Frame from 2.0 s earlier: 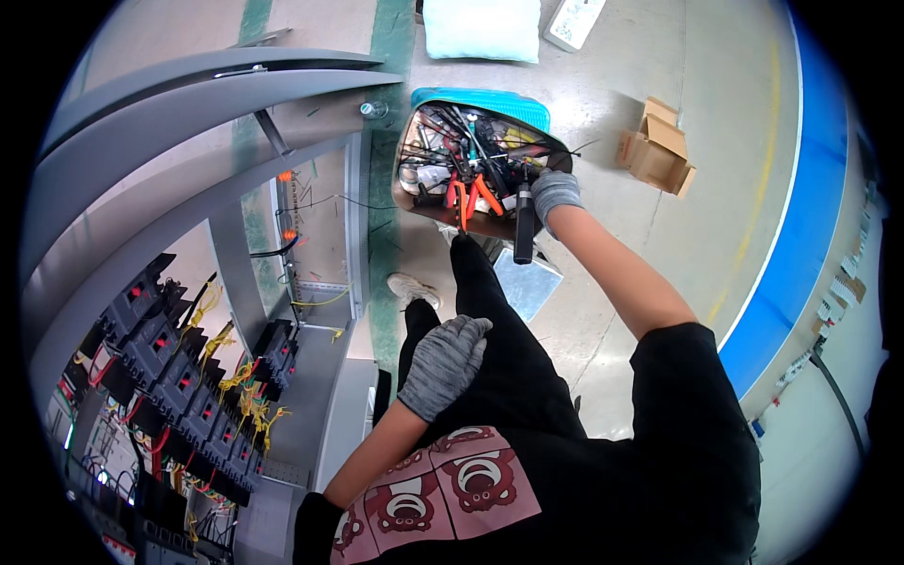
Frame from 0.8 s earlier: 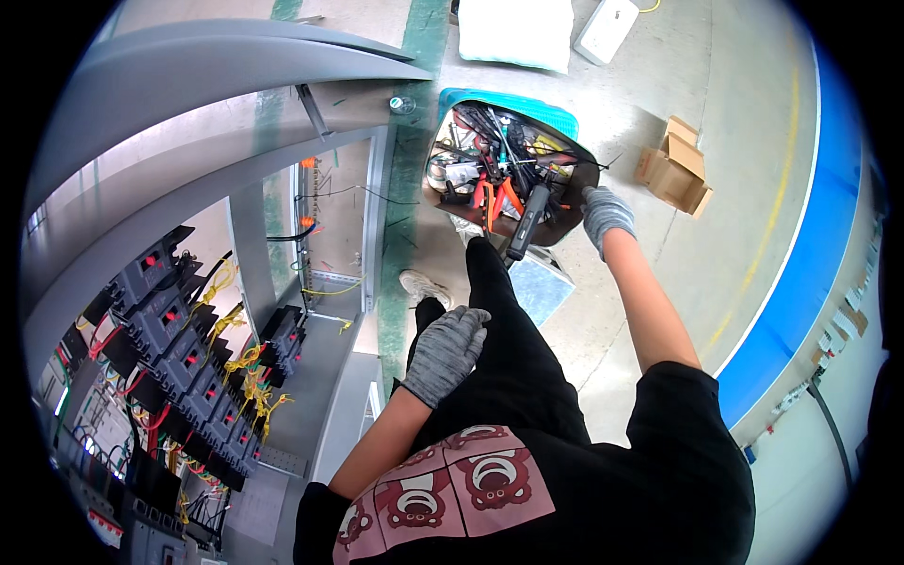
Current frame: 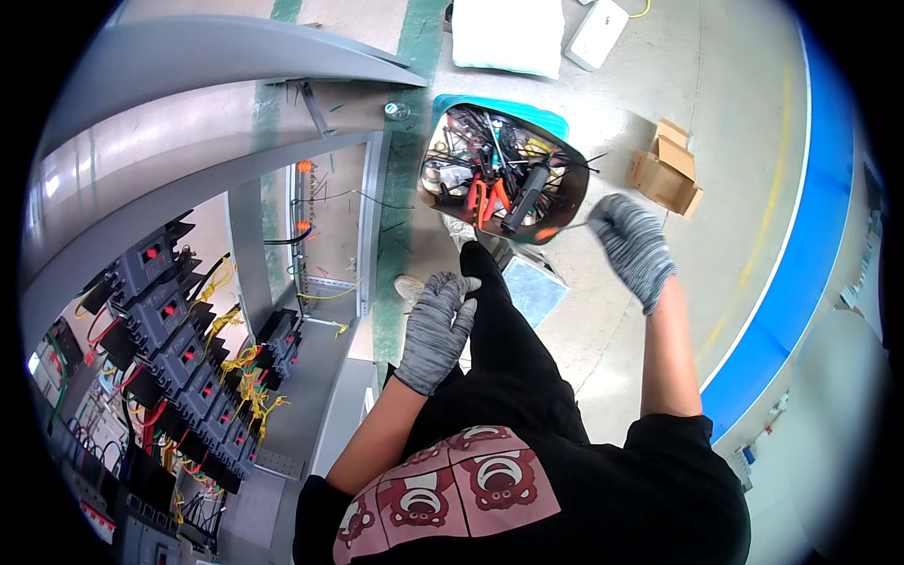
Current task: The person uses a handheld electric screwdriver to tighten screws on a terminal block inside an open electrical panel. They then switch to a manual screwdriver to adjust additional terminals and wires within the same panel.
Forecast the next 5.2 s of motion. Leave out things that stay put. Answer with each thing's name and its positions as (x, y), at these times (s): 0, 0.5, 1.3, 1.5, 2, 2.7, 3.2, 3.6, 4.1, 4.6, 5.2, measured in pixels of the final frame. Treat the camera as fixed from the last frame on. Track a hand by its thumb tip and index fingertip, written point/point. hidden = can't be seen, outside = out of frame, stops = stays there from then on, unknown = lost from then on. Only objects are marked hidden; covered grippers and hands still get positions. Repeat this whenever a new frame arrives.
screwdriver with orange and dark green handle: (554, 230) (478, 331) (260, 539) outside outside (207, 562) (198, 552) (206, 564) outside outside outside
left hand: (475, 302)/(475, 284) (466, 309)/(470, 296) (222, 522)/(215, 511) (218, 559)/(211, 550) (223, 561)/(209, 551) (205, 553)/(195, 549) (199, 544)/(191, 542) (213, 549)/(206, 545) (201, 548)/(172, 525) (198, 548)/(173, 532) (190, 535)/(180, 545)
right hand: (594, 223)/(595, 219) (500, 286)/(482, 291) (288, 554)/(260, 534) outside outside outside (229, 562)/(208, 561) outside outside outside outside

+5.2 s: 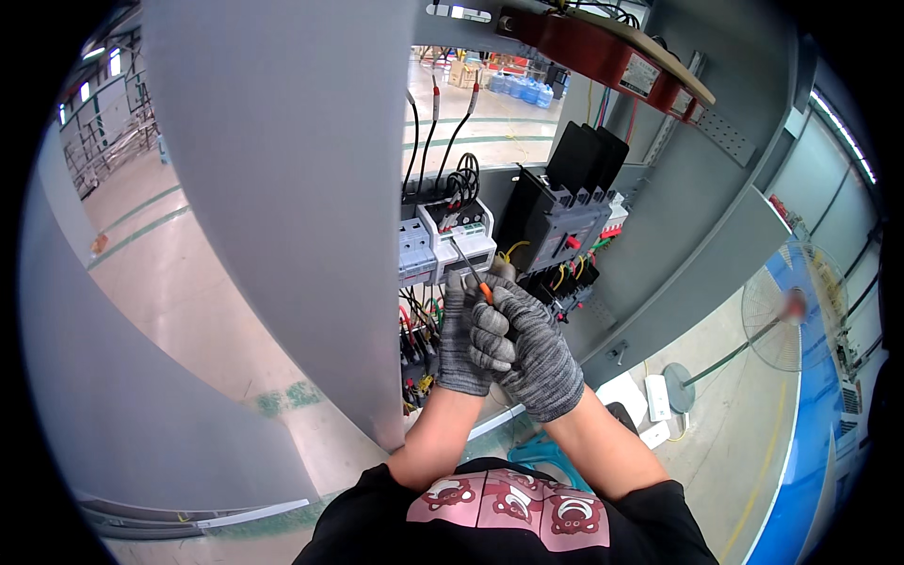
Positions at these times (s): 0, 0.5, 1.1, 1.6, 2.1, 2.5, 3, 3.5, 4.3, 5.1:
screwdriver with orange and dark green handle: (483, 288) (482, 291) (489, 290) (479, 283) (479, 280) (478, 278) (480, 279) (474, 280) (489, 299) (469, 277)
left hand: (453, 271)/(496, 257) (463, 281)/(486, 272) (432, 272)/(487, 253) (432, 267)/(473, 249) (433, 268)/(483, 249) (433, 269)/(471, 249) (436, 268)/(471, 251) (444, 263)/(468, 256) (451, 256)/(470, 248) (431, 262)/(471, 242)
right hand: (499, 291)/(476, 274) (496, 319)/(494, 273) (499, 292)/(479, 267) (487, 301)/(480, 259) (490, 284)/(470, 260) (485, 291)/(475, 246) (480, 279)/(467, 254) (479, 271)/(467, 268) (481, 278)/(471, 268) (488, 309)/(480, 270)

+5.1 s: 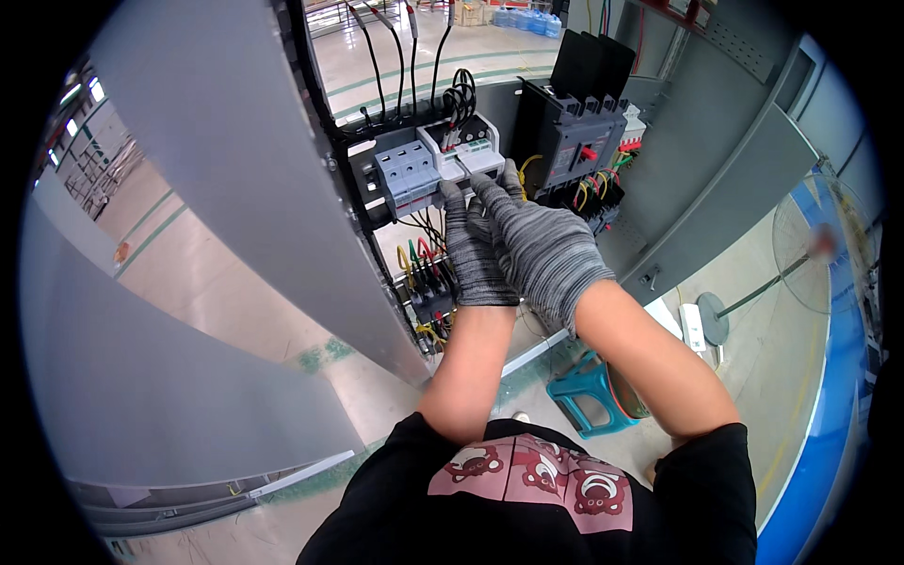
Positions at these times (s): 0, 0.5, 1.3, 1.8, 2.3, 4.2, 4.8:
screwdriver with orange and dark green handle: (480, 195) (500, 199) (479, 192) (481, 189) (493, 197) (492, 205) (477, 188)
left hand: (439, 185)/(480, 161) (441, 187)/(481, 162) (443, 186)/(485, 166) (442, 190)/(493, 165) (456, 195)/(494, 208) (436, 197)/(491, 172) (437, 195)/(487, 171)
right hand: (503, 227)/(491, 188) (516, 207)/(492, 186) (502, 247)/(488, 188) (500, 229)/(483, 180) (510, 194)/(496, 196) (508, 206)/(479, 184) (499, 223)/(487, 183)

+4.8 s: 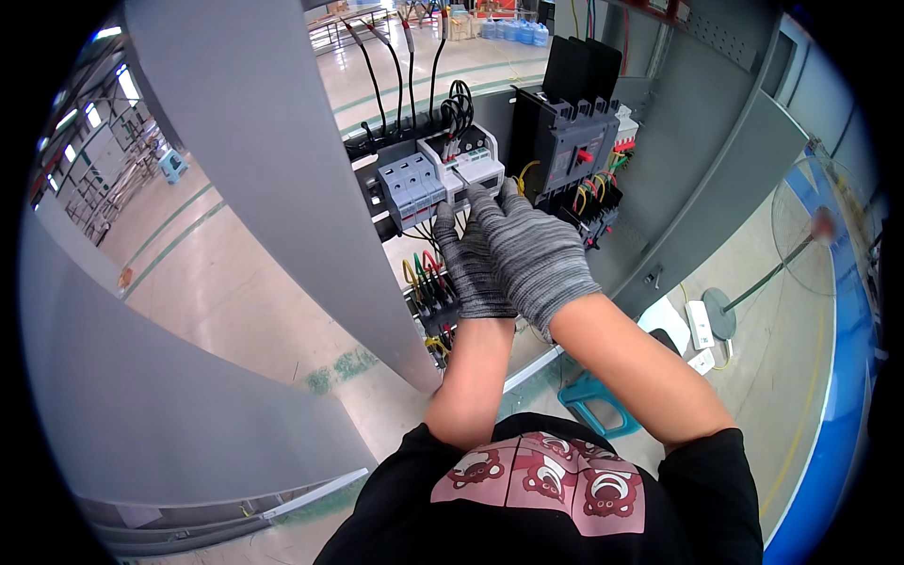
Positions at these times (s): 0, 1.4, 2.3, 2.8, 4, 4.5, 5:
screwdriver with orange and dark green handle: (477, 196) (481, 207) (473, 183) (483, 202) (494, 216) stops
left hand: (439, 206)/(487, 180) (450, 211)/(477, 206) (464, 208)/(492, 197) (462, 211)/(470, 222) (468, 201)/(472, 188) (465, 203)/(472, 189) (469, 204)/(482, 186)
right hand: (502, 229)/(487, 191) (497, 189)/(483, 197) (501, 219)/(501, 197) (486, 202)/(478, 220) (511, 258)/(512, 219) (505, 255)/(502, 216) (508, 228)/(506, 227)

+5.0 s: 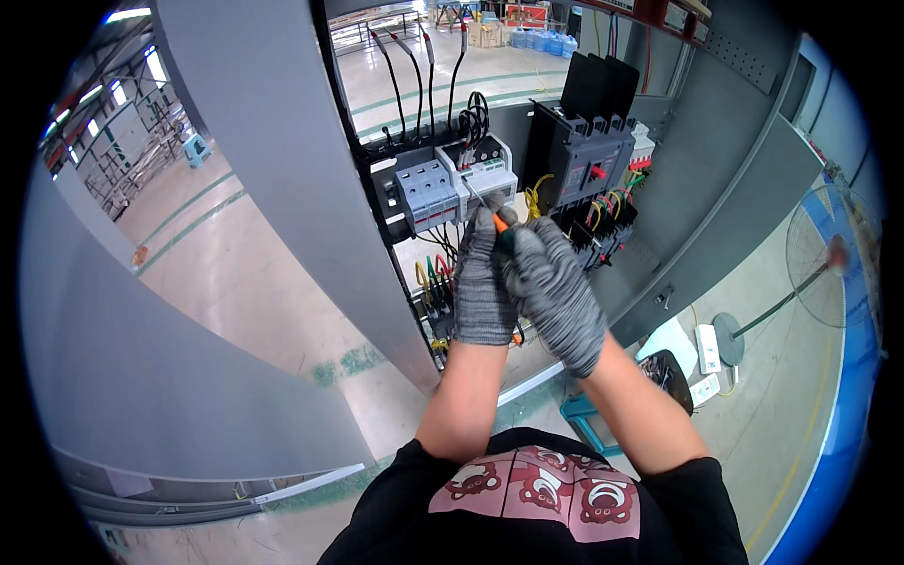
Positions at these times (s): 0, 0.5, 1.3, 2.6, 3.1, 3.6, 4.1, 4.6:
screwdriver with orange and dark green handle: (500, 225) (502, 224) (506, 220) (495, 216) (501, 216) (484, 199) (481, 212) (551, 324)
left hand: (477, 212)/(491, 194) (479, 212)/(495, 198) (475, 208)/(498, 190) (474, 204)/(490, 189) (474, 200)/(499, 190) (479, 212)/(511, 196) (470, 219)/(499, 206) (492, 267)/(516, 254)
right hand: (512, 237)/(511, 235) (513, 253)/(516, 228) (515, 228)/(513, 233) (504, 225)/(503, 223) (511, 211)/(502, 217) (500, 236)/(507, 219) (491, 212)/(474, 219) (561, 336)/(551, 315)

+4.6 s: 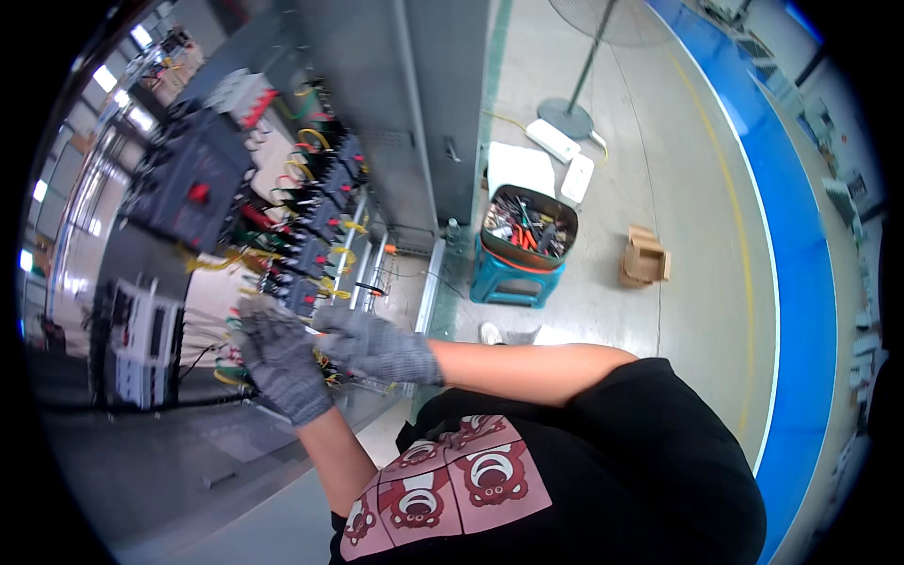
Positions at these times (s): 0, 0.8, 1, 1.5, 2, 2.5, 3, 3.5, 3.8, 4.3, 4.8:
screwdriver with orange and dark green handle: (316, 332) (516, 281) (517, 278) (535, 255) (499, 246) stops
brown tub of tools: (530, 226) (530, 226) (530, 226) (525, 236) (524, 244) stops
left hand: (240, 337)/(248, 302) (508, 276)/(507, 273) (513, 264)/(514, 268) (502, 229)/(499, 230) (496, 255)/(494, 253) (508, 256)/(501, 247) (506, 251)/(501, 248) (509, 257)/(504, 253) stops
right hand: (320, 348)/(305, 330) (519, 281)/(518, 273) (521, 279)/(520, 274) (539, 258)/(540, 257) (508, 248)/(507, 243) (554, 261)/(552, 258) (546, 269)/(543, 268) (545, 262)/(547, 261) (544, 267)/(545, 269) (550, 256)/(554, 260) (557, 246)/(559, 249)

